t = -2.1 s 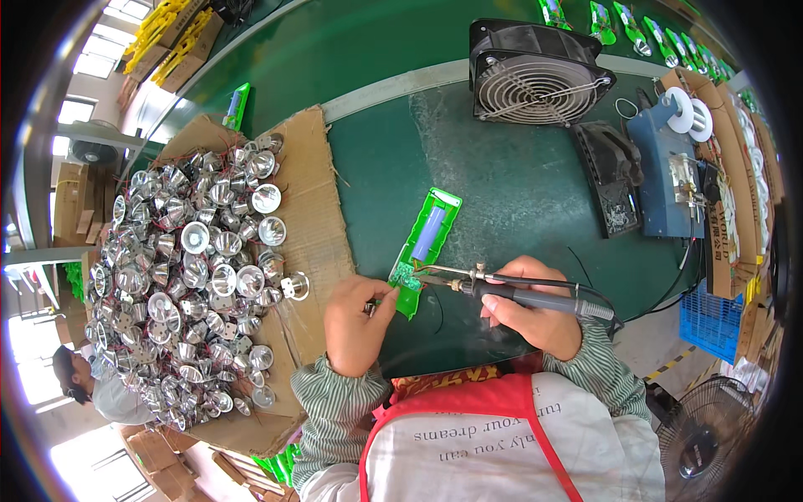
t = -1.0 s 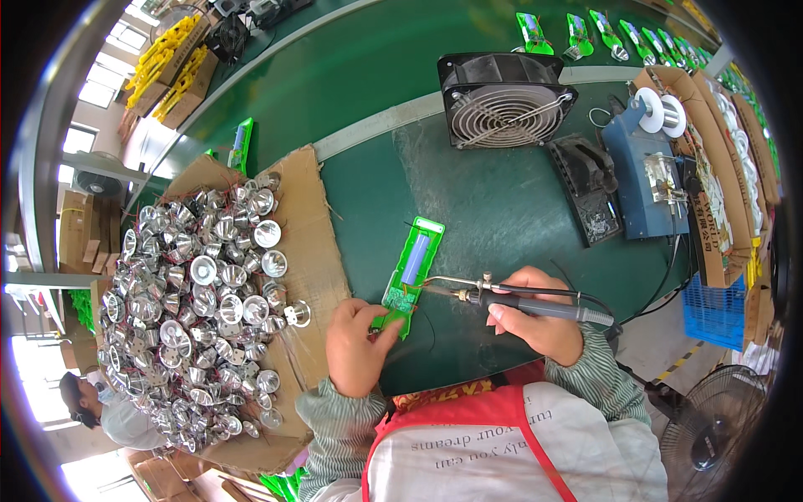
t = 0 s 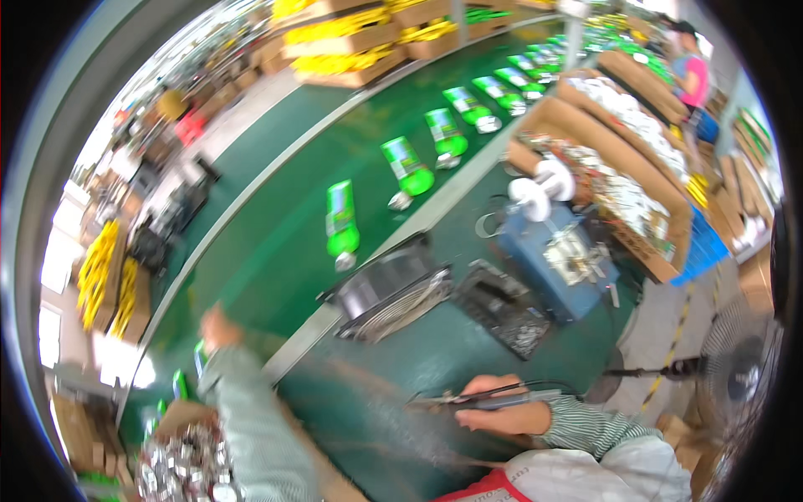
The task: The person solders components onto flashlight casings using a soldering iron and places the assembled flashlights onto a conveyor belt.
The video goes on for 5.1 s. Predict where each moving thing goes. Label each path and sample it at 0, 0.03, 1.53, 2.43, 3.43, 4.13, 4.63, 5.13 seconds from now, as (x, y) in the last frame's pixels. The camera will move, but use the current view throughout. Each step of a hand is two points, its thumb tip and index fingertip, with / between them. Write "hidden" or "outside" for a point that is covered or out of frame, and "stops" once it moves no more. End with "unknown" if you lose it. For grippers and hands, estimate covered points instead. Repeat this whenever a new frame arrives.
soldering iron with solder feeder: (489, 402) (489, 401) (501, 437) (467, 466) (468, 462) (468, 464) (464, 463) (484, 453)
green flashlight casing: (205, 404) (205, 404) (205, 404) (384, 474) (383, 473) (384, 476) (384, 473) (390, 468)
silver reflector cup: hidden hidden (276, 478) hidden outside hidden hidden hidden
left hand: (236, 319)/(221, 301) (225, 329)/(208, 311) (261, 474)/(252, 471) (385, 490)/(380, 489) (386, 488)/(384, 491) (392, 492)/(390, 491) (394, 490)/(391, 490) (392, 495)/(390, 497)
right hand: (463, 417)/(462, 406) (462, 418)/(461, 407) (483, 450)/(483, 438) (449, 479)/(447, 471) (449, 475)/(449, 465) (451, 477)/(449, 468) (449, 475)/(448, 467) (458, 472)/(454, 463)

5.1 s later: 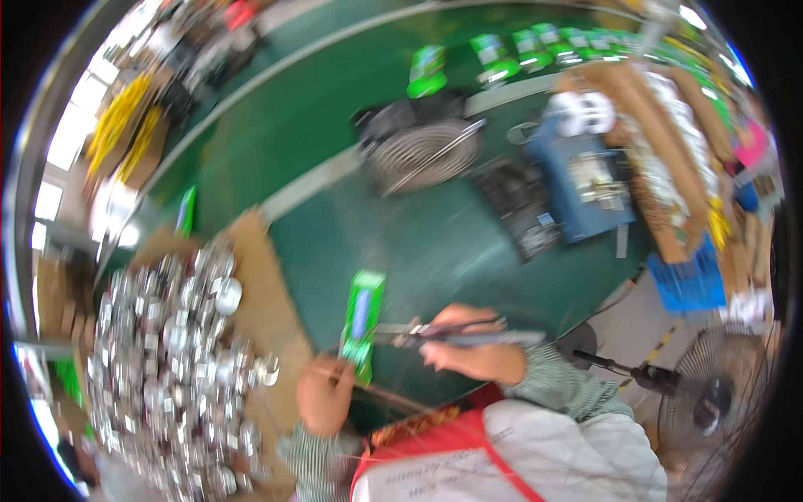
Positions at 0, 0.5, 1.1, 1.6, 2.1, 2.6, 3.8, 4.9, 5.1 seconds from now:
soldering iron with solder feeder: (464, 336) (471, 320) (477, 283) (474, 273) (479, 278) (487, 310) (442, 339) (453, 333) (455, 334)
green flashlight casing: (361, 324) (348, 304) (398, 77) stops
green flashlight casing: (187, 211) (187, 211) (187, 211) (187, 211) (265, 201) (359, 314) stops
left hand: (348, 373)/(345, 376) (329, 364)/(316, 348) (345, 123)/(343, 112) (197, 224)/(182, 211) (271, 225)/(253, 196) (338, 343)/(307, 316) (345, 352)/(341, 353) (338, 361)/(336, 356) (338, 399)/(330, 378)
right hand: (432, 351)/(429, 339) (437, 336)/(437, 327) (451, 294)/(455, 285) (443, 278)/(442, 272) (452, 296)/(455, 284) (471, 316)/(473, 305) (421, 352)/(423, 340) (430, 345)/(433, 333) (430, 346)/(432, 335)

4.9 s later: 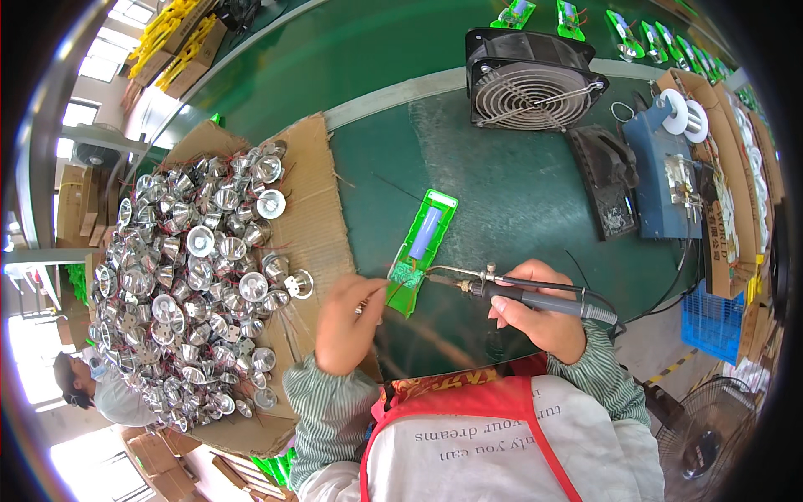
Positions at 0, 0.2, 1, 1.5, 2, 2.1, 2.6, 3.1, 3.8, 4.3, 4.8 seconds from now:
soldering iron with solder feeder: (524, 296) (528, 298) (530, 298) (513, 298) (501, 291) (502, 291) (537, 286) (561, 259) (561, 235) (561, 236) (572, 272)
green flashlight casing: (420, 251) (420, 251) (419, 253) (421, 251) (421, 248) (422, 248) (426, 248) (422, 57) (503, 10) stops
green flashlight casing: (217, 119) (217, 119) (217, 119) (217, 119) (217, 119) (217, 119) (217, 119) (217, 119) (232, 111) (299, 94) (424, 247)
silver reflector cup: (361, 305) (373, 320) (375, 317) (370, 297) hidden hidden hidden (398, 113) (491, 37) stops
left hand: (385, 299)/(383, 292) (375, 342)/(373, 317) (403, 348)/(411, 331) (387, 290)/(383, 287) (391, 289)/(387, 286) (391, 288)/(387, 287) (410, 309)/(390, 286) (404, 100)/(389, 86) (233, 126)/(213, 126) (302, 112)/(285, 73) (413, 259)/(399, 209)
right hand: (499, 303)/(503, 291) (500, 304)/(502, 293) (501, 303)/(504, 291) (482, 303)/(485, 292) (470, 298)/(473, 287) (471, 300)/(475, 286) (508, 291)/(511, 281) (532, 257)/(536, 250) (539, 233)/(544, 228) (541, 239)/(547, 231) (553, 274)/(558, 262)

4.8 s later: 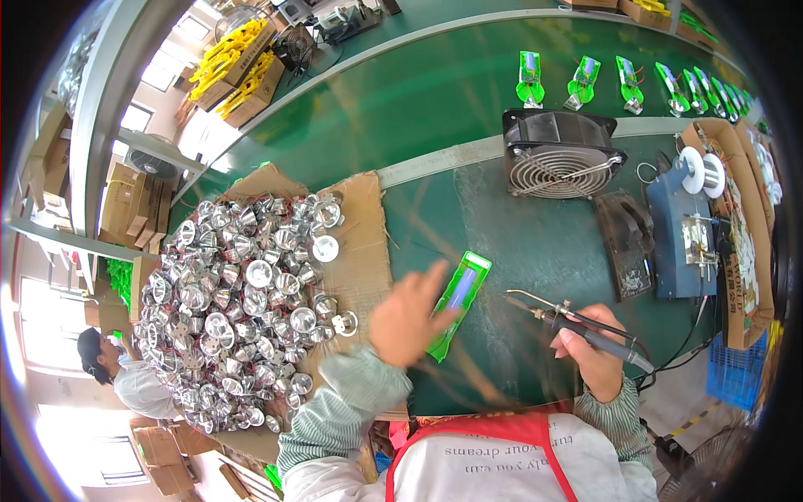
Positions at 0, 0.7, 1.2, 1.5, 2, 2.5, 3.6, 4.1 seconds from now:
soldering iron with solder feeder: (585, 331) (565, 350) (530, 349) (523, 348) (530, 346) (527, 348) (566, 347) (698, 320)
green flashlight casing: (458, 302) (451, 305) (455, 303) (456, 303) (454, 303) (456, 305) (457, 305) (453, 183)
silver reflector cup: (325, 248) hidden hidden hidden hidden hidden hidden (421, 252)
left hand: (448, 312)/(439, 267) (381, 276)/(380, 273) (427, 339)/(425, 337) (429, 337)/(426, 337) (430, 336)/(426, 338) (425, 334)/(420, 332) (435, 344)/(429, 337) (420, 219)/(409, 207)
right hand: (567, 333)/(573, 322) (544, 349)/(549, 340) (505, 354)/(507, 344) (499, 351)/(502, 342) (504, 353)/(509, 341) (502, 352)/(508, 342) (543, 349)/(550, 338) (685, 308)/(690, 300)

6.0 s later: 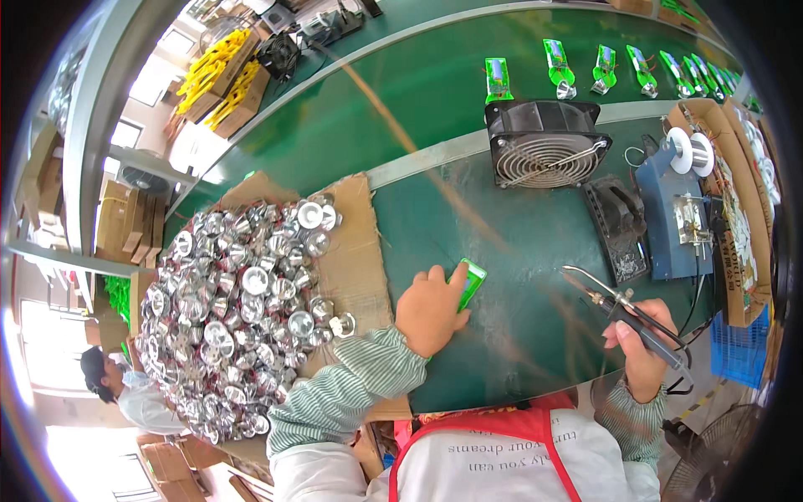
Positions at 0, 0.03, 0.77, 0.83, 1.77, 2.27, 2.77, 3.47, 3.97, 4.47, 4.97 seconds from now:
soldering iron with solder feeder: (636, 326) (634, 328) (588, 347) (585, 346) (515, 353) (512, 351) (522, 355) (516, 353) (528, 354) (555, 341) (579, 316)
green flashlight casing: (457, 301) (459, 304) (449, 318) (449, 318) (451, 312) (450, 312) (451, 312) (451, 313) (451, 313) (452, 311) (452, 127)
left hand: (462, 308)/(457, 262) (464, 315)/(460, 270) (334, 260)/(334, 255) (338, 267)/(338, 262) (414, 346)/(410, 343) (418, 345)/(414, 342) (417, 344)/(413, 343) (424, 348)/(422, 342) (425, 348)/(423, 344) (423, 356)/(414, 338) (436, 160)/(429, 151)
right hand: (623, 324)/(630, 309) (619, 326)/(626, 311) (569, 347)/(573, 334) (566, 348)/(571, 334) (493, 359)/(496, 347) (490, 358)/(494, 345) (497, 363)/(501, 351) (494, 360)/(497, 348) (503, 358)/(508, 346) (533, 345)/(538, 337) (555, 315)/(560, 308)

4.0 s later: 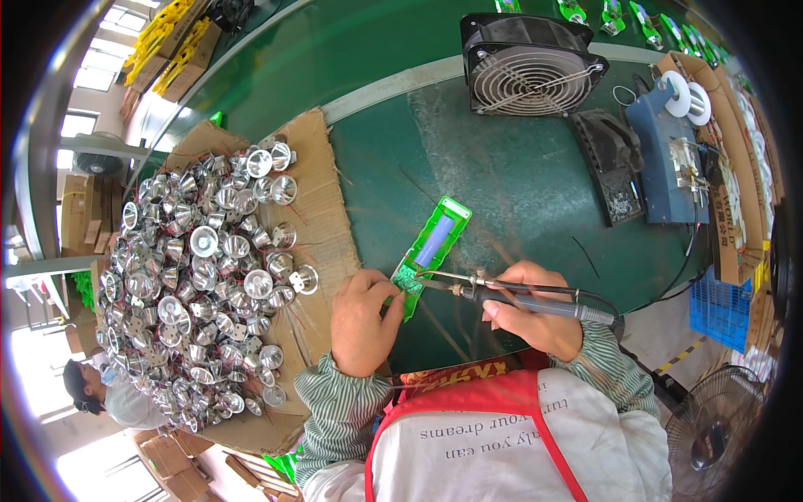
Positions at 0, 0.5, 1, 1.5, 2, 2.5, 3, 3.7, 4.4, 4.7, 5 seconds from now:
soldering iron with solder feeder: (521, 301) (552, 285) (576, 257) (578, 233) (582, 224) (583, 246) (582, 273) (566, 295) (506, 282) (502, 281) (519, 281)
green flashlight casing: (428, 255) (429, 252) (421, 45) outside stops
green flashlight casing: (217, 119) (217, 119) (217, 119) (217, 119) (234, 115) (364, 144) (421, 241) stops
silver reflector cup: hidden hidden (382, 110) (483, 27) (483, 27) (483, 27) hidden hidden hidden hidden hidden
left hand: (399, 300)/(397, 295) (398, 309)/(385, 289) (401, 88)/(393, 80) (289, 65)/(277, 55) (237, 124)/(223, 120) (377, 152)/(373, 96) (311, 235)/(306, 220) (327, 259)/(322, 253) (389, 287)/(383, 285) stops
right hand: (493, 307)/(496, 292) (527, 289)/(531, 281) (550, 255)/(553, 247) (555, 231)/(561, 225) (558, 223)/(567, 215) (560, 246)/(568, 235) (561, 274)/(565, 263) (539, 295)/(543, 282) (479, 290)/(480, 280) (477, 290)/(480, 277) (491, 292)/(496, 280)

